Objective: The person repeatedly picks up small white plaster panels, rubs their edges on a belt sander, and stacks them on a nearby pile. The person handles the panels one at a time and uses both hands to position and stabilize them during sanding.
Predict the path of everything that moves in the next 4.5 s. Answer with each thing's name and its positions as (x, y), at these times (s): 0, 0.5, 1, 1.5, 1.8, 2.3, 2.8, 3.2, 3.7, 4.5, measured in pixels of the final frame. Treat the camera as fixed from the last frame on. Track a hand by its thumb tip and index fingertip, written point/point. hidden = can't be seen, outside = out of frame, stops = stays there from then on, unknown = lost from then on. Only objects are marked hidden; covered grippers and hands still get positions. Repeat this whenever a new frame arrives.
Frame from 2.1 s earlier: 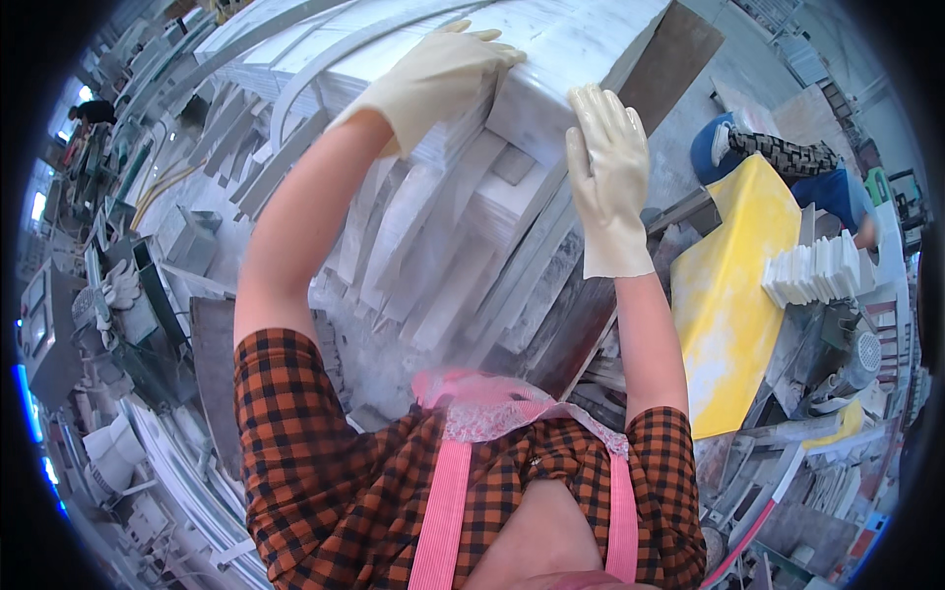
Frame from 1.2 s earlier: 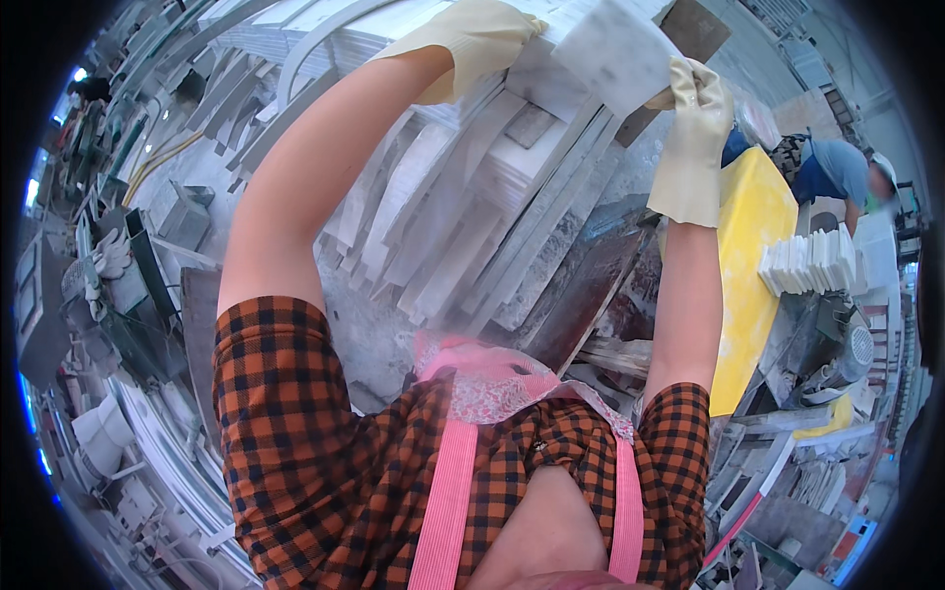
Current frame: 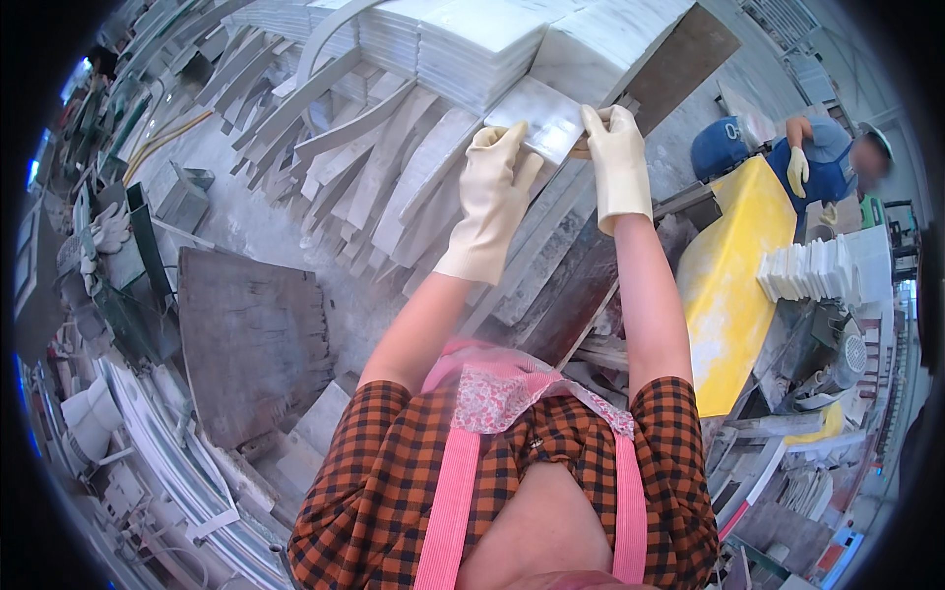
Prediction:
narrow white strip: hidden hidden hidden hidden hidden (470, 195) (519, 157) (528, 159) (511, 176) (511, 176)
left hand: (535, 160)/(525, 123) (534, 161)/(529, 133) (520, 157)/(521, 129) (422, 219)/(432, 207) (430, 314)/(431, 310) (478, 222)/(460, 194) (503, 170)/(506, 195) (518, 163)/(512, 199) (434, 254)/(440, 242) (454, 271)/(446, 238)
right hand: (580, 105)/(585, 115) (658, 92)/(670, 70) (588, 60)/(631, 41) (656, 190)/(657, 170) (607, 223)/(598, 209) (577, 177)/(600, 134) (552, 144)/(549, 106) (551, 154)/(545, 113) stops

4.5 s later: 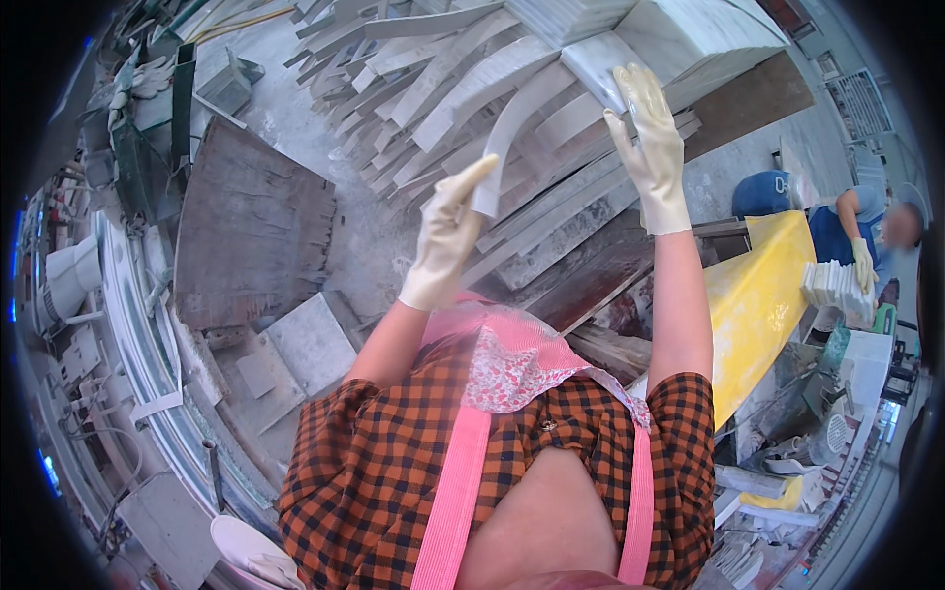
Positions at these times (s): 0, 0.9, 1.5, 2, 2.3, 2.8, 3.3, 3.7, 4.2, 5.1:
long narrow white strip: (512, 118) (472, 82) (547, 85) (547, 85) (547, 85) hidden hidden hidden hidden hidden
left hand: (484, 191)/(487, 154) (556, 73)/(551, 92) (538, 144)/(535, 145) (565, 134)/(578, 117) (548, 69)/(560, 53) (569, 73)/(587, 54) (578, 94)/(586, 60) (576, 99)/(593, 61) (585, 86)/(600, 52) (590, 267)/(583, 276)
right hand: (609, 110)/(618, 71) (603, 101)/(621, 65) (605, 111)/(616, 71) (671, 130)/(691, 120) (636, 118)/(677, 101) (604, 110)/(645, 86) (674, 118)/(693, 107) (698, 80)/(704, 77) (712, 96)/(720, 93) (654, 331)/(640, 318)

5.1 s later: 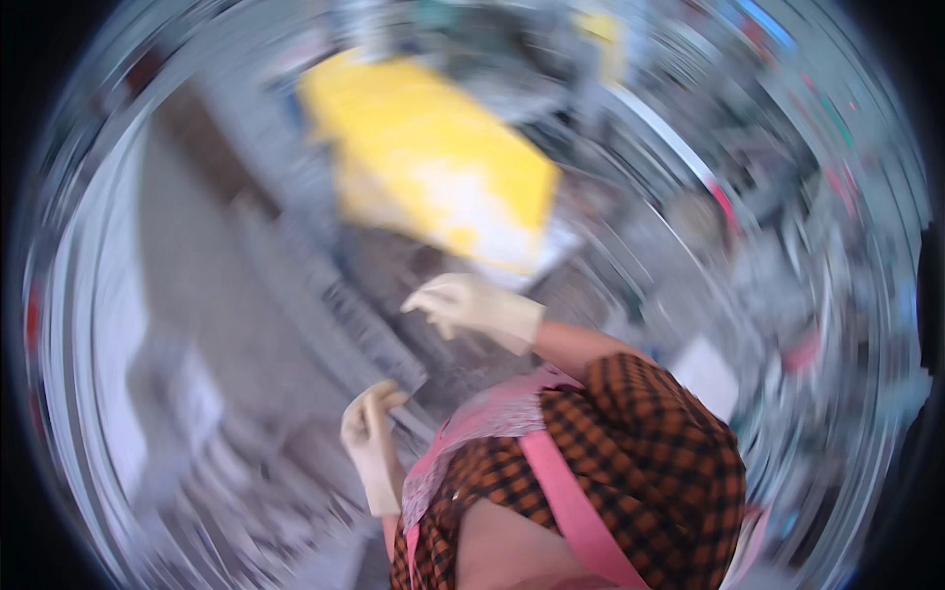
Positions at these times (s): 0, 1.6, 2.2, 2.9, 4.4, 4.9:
small white square panel: hidden (700, 179) (682, 165) (653, 145) (503, 204) (523, 211)
left hand: (373, 392)/(385, 388) (619, 186)/(620, 199) (635, 190)/(633, 196) (612, 200)/(601, 204) (510, 215)/(485, 237) (516, 202)/(497, 218)
right hand: (425, 303)/(416, 312) (702, 202)/(707, 180) (683, 181)/(682, 157) (657, 140)/(649, 135) (529, 199)/(508, 184) (622, 161)/(607, 165)

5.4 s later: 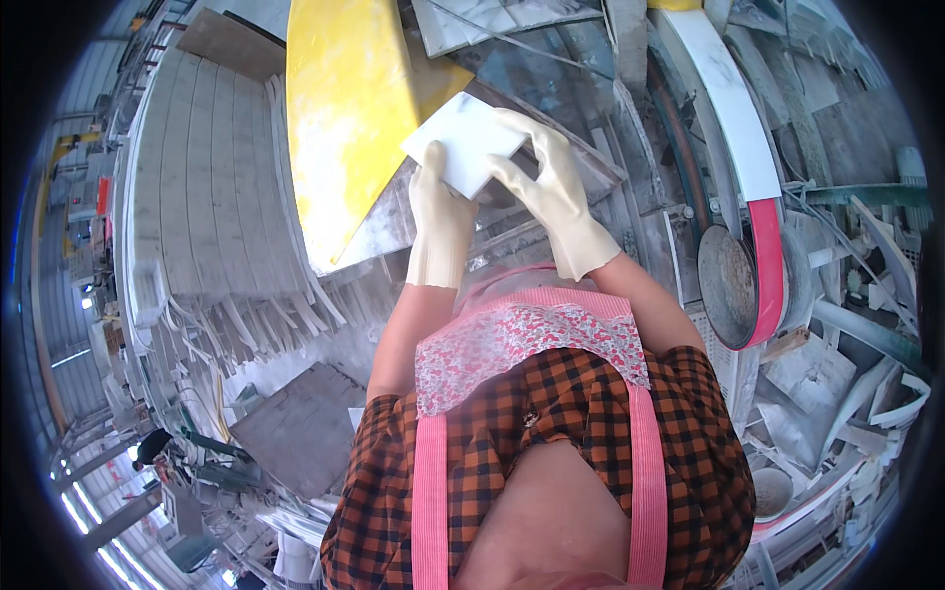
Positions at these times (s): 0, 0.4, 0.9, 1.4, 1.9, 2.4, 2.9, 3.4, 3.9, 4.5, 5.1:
small white square panel: (464, 143) (342, 171) (323, 190) (322, 190) (324, 190) (348, 188) hidden hidden hidden hidden hidden
small white square panel: (758, 173) (758, 173) (747, 196) (746, 189) (744, 150) (711, 88) (351, 184) (351, 192) (343, 197) (343, 195) hidden
small white square panel: hidden hidden hidden hidden hidden hidden hidden (737, 107) (730, 117) (729, 102) (337, 193)
left hand: (428, 146)/(447, 136) (331, 162)/(338, 168) (313, 169)/(315, 177) (311, 169)/(312, 176) (316, 173)/(316, 177) (343, 158)/(350, 171) (345, 167)/(360, 179) (343, 171)/(325, 180) (333, 178)/(321, 180) (340, 174)/(328, 173) (347, 178)/(337, 164)
right hand: (483, 161)/(496, 115) (683, 167)/(684, 152) (748, 206)/(771, 172) (736, 208)/(752, 168) (736, 156)/(739, 123) (694, 104)/(702, 90) (345, 186)/(353, 170) (673, 92)/(677, 80) (728, 131)/(742, 93) (723, 118)/(725, 92) (340, 181)/(342, 165)

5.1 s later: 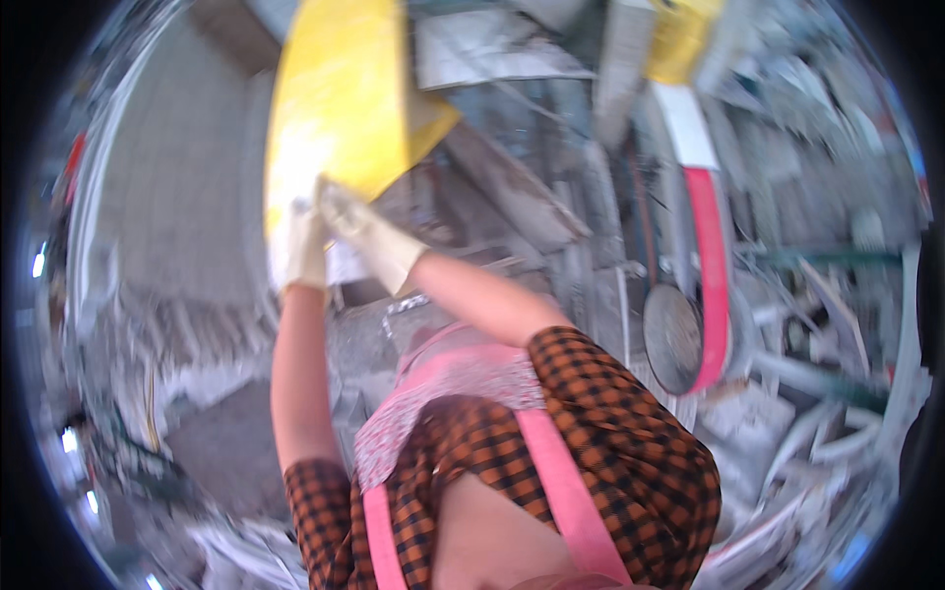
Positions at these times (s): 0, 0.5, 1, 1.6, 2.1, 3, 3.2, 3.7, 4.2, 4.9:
small white square panel: (314, 209) (338, 212) (314, 222) (336, 211) (334, 211) (313, 208) (309, 201) hidden hidden hidden
small white square panel: hidden (689, 149) (690, 160) (704, 252) (705, 251) (635, 173) (424, 169) hidden hidden hidden
small white square panel: hidden (673, 102) (667, 114) (697, 197) (698, 202) (635, 153) (430, 150) (327, 192) (325, 214) (318, 221)
left hand: (324, 196)/(315, 179) (325, 198)/(292, 198) (307, 211)/(273, 214) (319, 190)/(291, 193) (322, 187)/(297, 187) (332, 185)/(310, 194) (331, 176)/(315, 191) (342, 182)/(302, 188) (315, 203)/(281, 204) (309, 213)/(271, 219)
right hand: (319, 198)/(321, 182) (657, 120)/(672, 118) (650, 96)/(678, 89) (696, 214)/(714, 190) (700, 270)/(716, 234) (632, 161)/(635, 154) (435, 160)/(433, 152) (349, 188)/(334, 188) (669, 111)/(693, 100) (667, 116)/(682, 96)

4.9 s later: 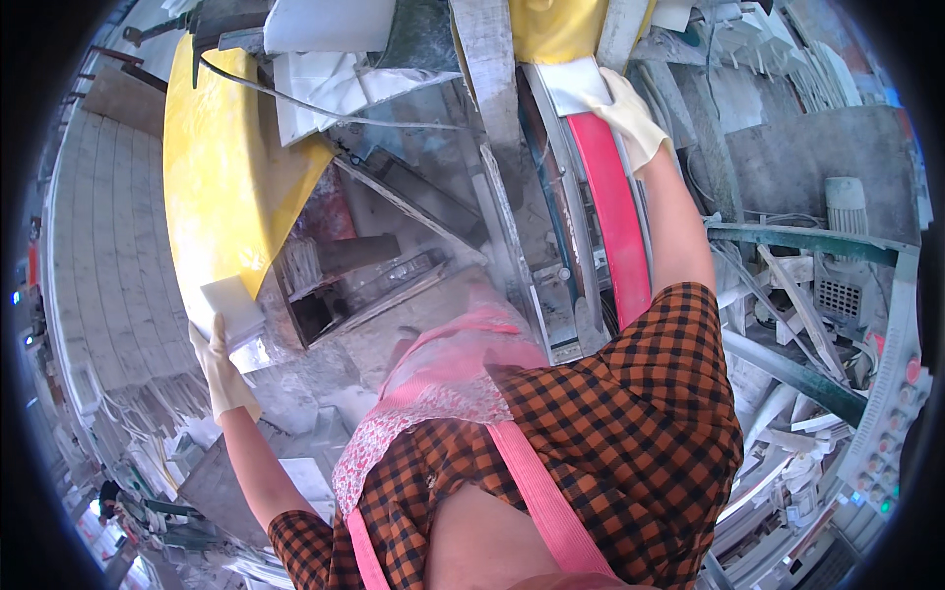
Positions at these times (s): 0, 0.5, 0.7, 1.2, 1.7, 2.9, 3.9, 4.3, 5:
small white square panel: (574, 86) (578, 90) (578, 89) (572, 105) (605, 178) (615, 171) (231, 299) (227, 292) (220, 329)
left hand: (216, 312)/(195, 314) (216, 308)/(197, 309) (218, 306)/(197, 306) (217, 301)/(196, 303) (218, 299)/(203, 289) (231, 287)/(208, 291) (227, 286)/(215, 286) (252, 282)/(211, 300) (196, 361)/(189, 344)
right hand: (572, 98)/(595, 66) (591, 109)/(601, 74) (604, 98)/(610, 79) (553, 103)/(591, 78) (589, 189)/(626, 141) (619, 189)/(630, 177) (274, 331)/(259, 276) (278, 321)/(265, 285) (217, 251)/(216, 256)

